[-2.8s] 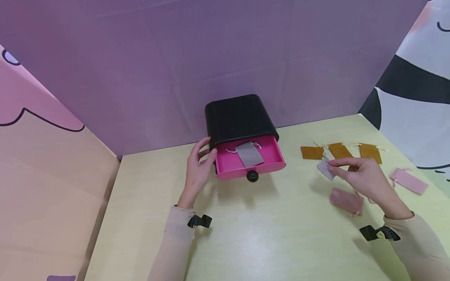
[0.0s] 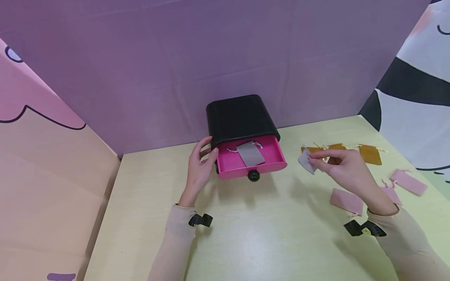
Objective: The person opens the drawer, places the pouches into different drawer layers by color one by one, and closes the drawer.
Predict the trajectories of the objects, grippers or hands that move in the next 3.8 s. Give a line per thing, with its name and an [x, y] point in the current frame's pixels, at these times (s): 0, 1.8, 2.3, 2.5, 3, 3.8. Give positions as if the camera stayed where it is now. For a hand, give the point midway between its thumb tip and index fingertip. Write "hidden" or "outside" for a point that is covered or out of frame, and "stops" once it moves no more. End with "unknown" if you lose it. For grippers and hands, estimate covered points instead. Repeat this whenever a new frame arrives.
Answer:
grey drawstring pouch: [307, 162] [285, 156] [275, 154] [270, 152] [259, 151] [254, 151]
right hand: [317, 159] [295, 154] [285, 151] [281, 150] [269, 149] [264, 148]

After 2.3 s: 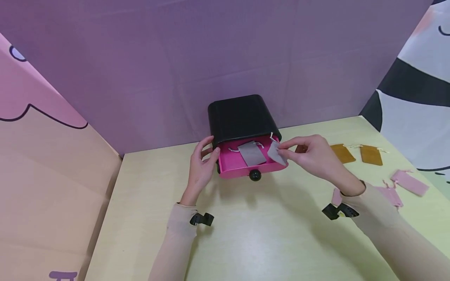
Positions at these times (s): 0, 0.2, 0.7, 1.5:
grey drawstring pouch: [276, 154] [271, 152] [260, 151] [255, 150]
right hand: [286, 151] [282, 150] [270, 148] [266, 148]

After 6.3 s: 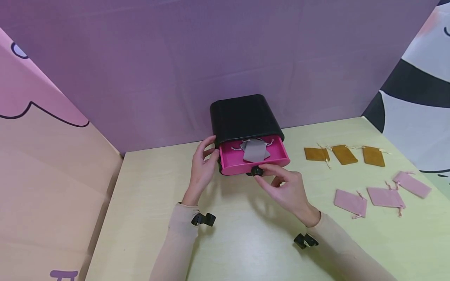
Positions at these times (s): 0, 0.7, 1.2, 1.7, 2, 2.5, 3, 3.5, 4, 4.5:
right hand: [265, 173] [264, 171] [264, 170] [264, 169] [264, 168] stops

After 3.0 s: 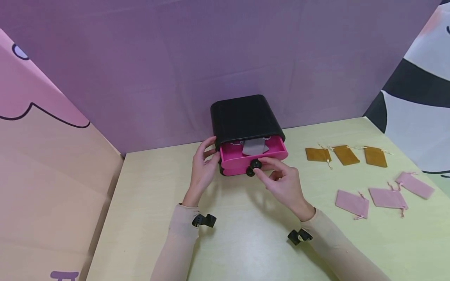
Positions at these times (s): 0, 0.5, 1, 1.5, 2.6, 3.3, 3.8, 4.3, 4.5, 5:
right hand: [264, 166] [264, 165] [264, 165] [265, 165] [264, 163] [264, 160] [263, 158] [262, 156] stops

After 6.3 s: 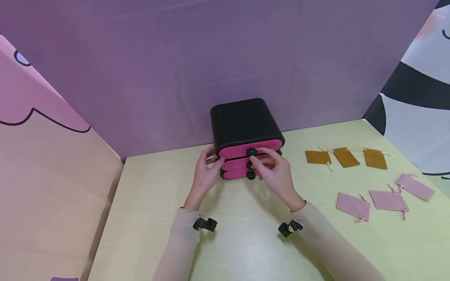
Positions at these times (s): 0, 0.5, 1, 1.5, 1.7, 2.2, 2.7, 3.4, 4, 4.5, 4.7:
right hand: [260, 156] [259, 165] [258, 165] [258, 165] [258, 166] [259, 167] [260, 168] [260, 169] [261, 171] stops

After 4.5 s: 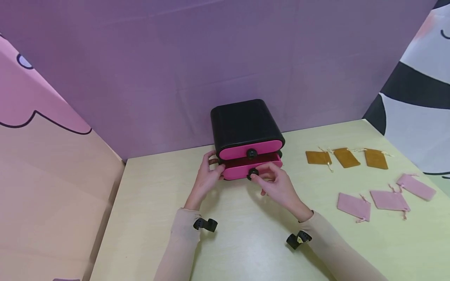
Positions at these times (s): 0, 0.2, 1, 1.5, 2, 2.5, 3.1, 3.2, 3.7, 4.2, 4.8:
right hand: [261, 174] [261, 174] [262, 176] [263, 178] [263, 179] [264, 182] [264, 184] [264, 184] [265, 186] [266, 188] [266, 190]

